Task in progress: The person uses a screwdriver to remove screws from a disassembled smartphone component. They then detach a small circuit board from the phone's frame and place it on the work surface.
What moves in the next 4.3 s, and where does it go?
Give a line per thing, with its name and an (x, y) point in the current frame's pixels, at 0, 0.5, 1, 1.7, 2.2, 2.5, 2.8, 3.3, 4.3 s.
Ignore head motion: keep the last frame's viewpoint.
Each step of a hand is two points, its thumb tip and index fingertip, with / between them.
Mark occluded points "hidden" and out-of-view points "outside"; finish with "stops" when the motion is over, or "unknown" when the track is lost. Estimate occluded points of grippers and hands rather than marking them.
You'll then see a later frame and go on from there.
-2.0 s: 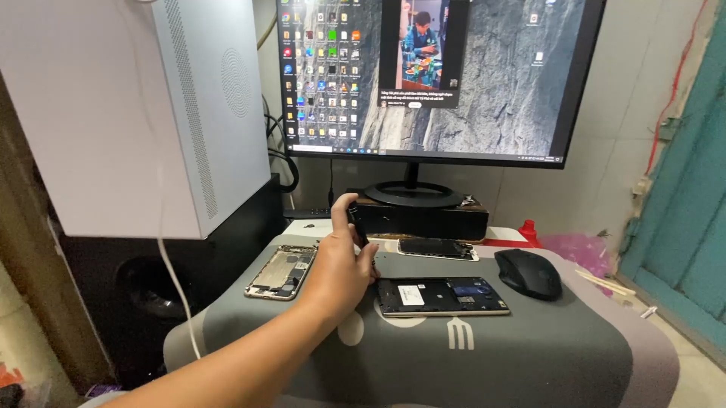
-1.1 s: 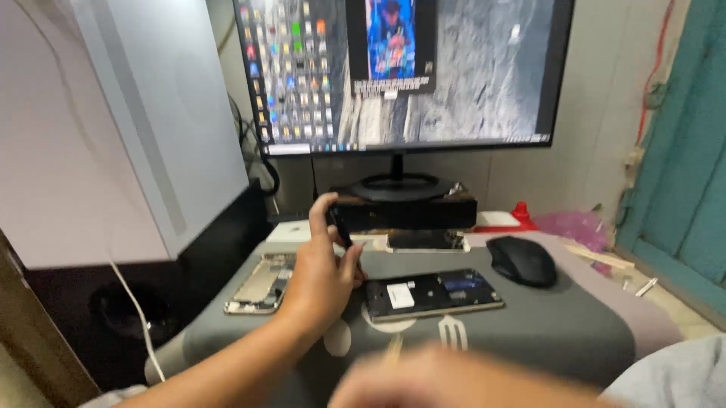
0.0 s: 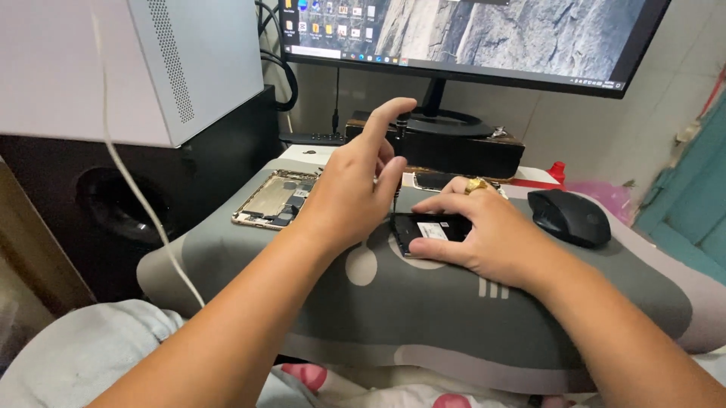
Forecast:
black precision screwdriver: (398, 153) (392, 156) (373, 149) (386, 135) (349, 142) (362, 161) (365, 167) (389, 166) (396, 164)
left hand: (397, 162)/(412, 106) (396, 170)/(401, 104) (383, 169)/(358, 85) (392, 155)/(381, 141) (363, 154)/(353, 132) (371, 174)/(337, 107) (378, 180)/(354, 114) (383, 187)/(393, 110) (390, 180)/(402, 108)

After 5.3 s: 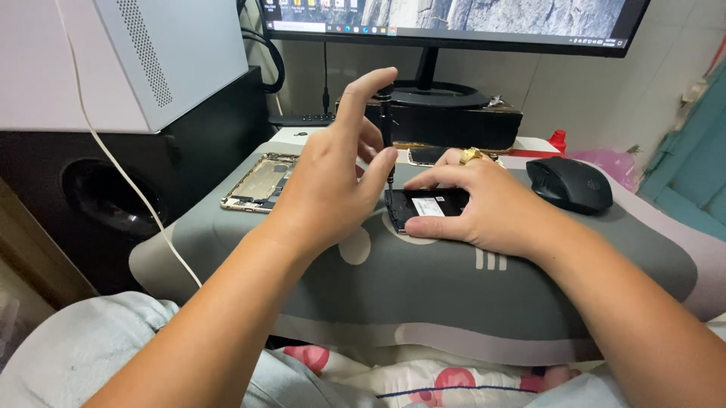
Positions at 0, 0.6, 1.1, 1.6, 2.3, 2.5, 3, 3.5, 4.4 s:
black precision screwdriver: (387, 138) (377, 127) (387, 104) (376, 94) (386, 144) (389, 144) (411, 138) stops
left hand: (389, 153)/(392, 75) (387, 154)/(364, 61) (395, 123)/(380, 114) (391, 108)/(377, 93) (396, 155)/(373, 83) (397, 154)/(378, 83) (415, 158)/(424, 78) (411, 142)/(431, 74) (412, 148)/(423, 72)

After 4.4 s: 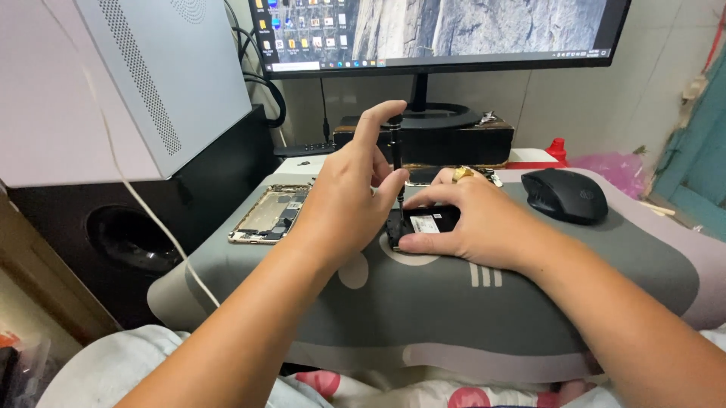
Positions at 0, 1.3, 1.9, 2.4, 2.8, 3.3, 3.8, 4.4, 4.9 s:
black precision screwdriver: (397, 162) (398, 163) (396, 161) (344, 146) (357, 145) (341, 146) (360, 181) (391, 168) (388, 166)
left hand: (399, 176)/(403, 106) (403, 185)/(403, 106) (403, 185)/(397, 105) (353, 163)/(330, 118) (367, 167)/(351, 141) (359, 159)/(340, 128) (372, 192)/(335, 125) (381, 180)/(401, 110) (390, 177)/(394, 108)

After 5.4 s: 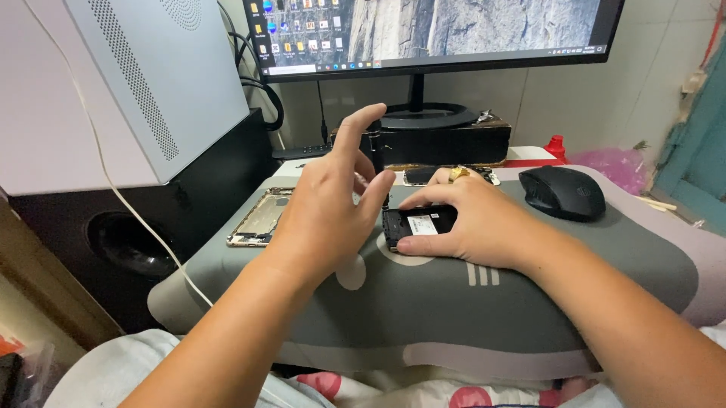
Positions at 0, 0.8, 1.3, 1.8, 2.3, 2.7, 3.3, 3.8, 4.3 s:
black precision screwdriver: (380, 167) (377, 169) (358, 144) (365, 141) (347, 154) (354, 176) (368, 180) (387, 176) (394, 173)
left hand: (388, 176)/(384, 111) (390, 194)/(378, 110) (368, 157)/(358, 136) (373, 156)/(363, 140) (359, 167)/(344, 139) (363, 182)/(321, 116) (381, 193)/(354, 126) (399, 198)/(393, 120) (392, 186)/(402, 116)

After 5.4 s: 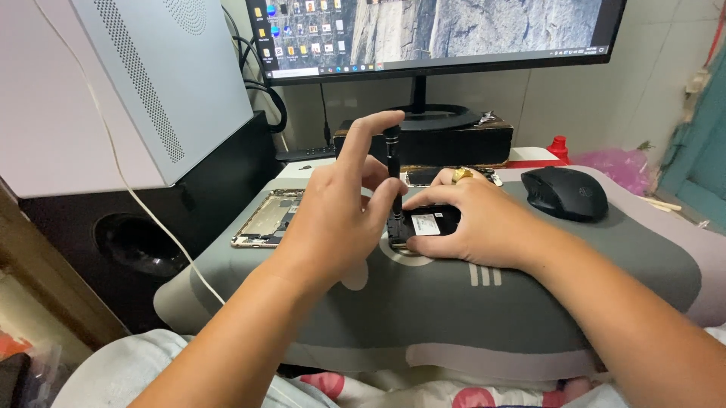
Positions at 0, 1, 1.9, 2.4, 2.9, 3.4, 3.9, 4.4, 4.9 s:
black precision screwdriver: (394, 173) (391, 174) (369, 147) (383, 141) (356, 176) (361, 188) (384, 179) (382, 176) (391, 175)
left hand: (393, 186)/(401, 122) (392, 189)/(396, 120) (377, 162)/(356, 118) (391, 160)/(380, 139) (366, 186)/(333, 141) (373, 199)/(340, 137) (387, 202)/(387, 123) (395, 184)/(385, 126) (400, 184)/(398, 127)

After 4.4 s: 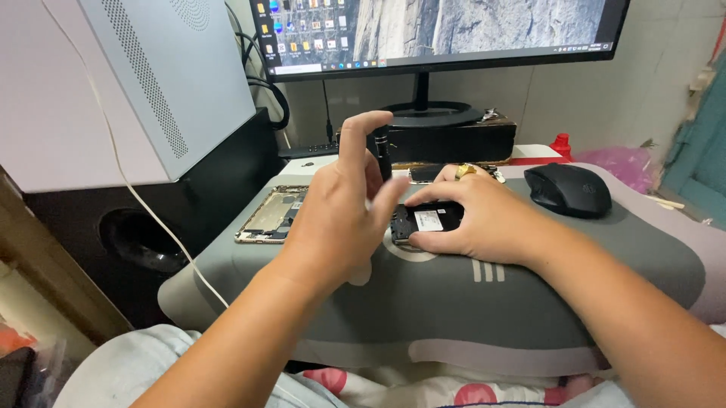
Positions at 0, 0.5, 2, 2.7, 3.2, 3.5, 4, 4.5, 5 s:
black precision screwdriver: (386, 172) (394, 171) (388, 176) (352, 151) (348, 137) (337, 143) (396, 232) (405, 229) (406, 213)
opened black smartphone with white label: (442, 223) (443, 223) (443, 221) (443, 221) (443, 222) (442, 221) (448, 237) (456, 243) (464, 238)
left hand: (399, 180)/(389, 122) (404, 180)/(402, 122) (394, 195)/(386, 114) (361, 163)/(343, 130) (356, 152)/(341, 131) (345, 159)/(341, 139) (404, 261)/(421, 236) (416, 276)/(435, 230) (435, 267)/(427, 230)
right hand: (411, 242)/(405, 212) (411, 242)/(406, 210) (412, 241)/(405, 210) (410, 242)/(413, 205) (409, 243)/(413, 205) (408, 243)/(412, 206) (449, 210)/(418, 211) (445, 220)/(429, 218) (455, 243)/(432, 207)

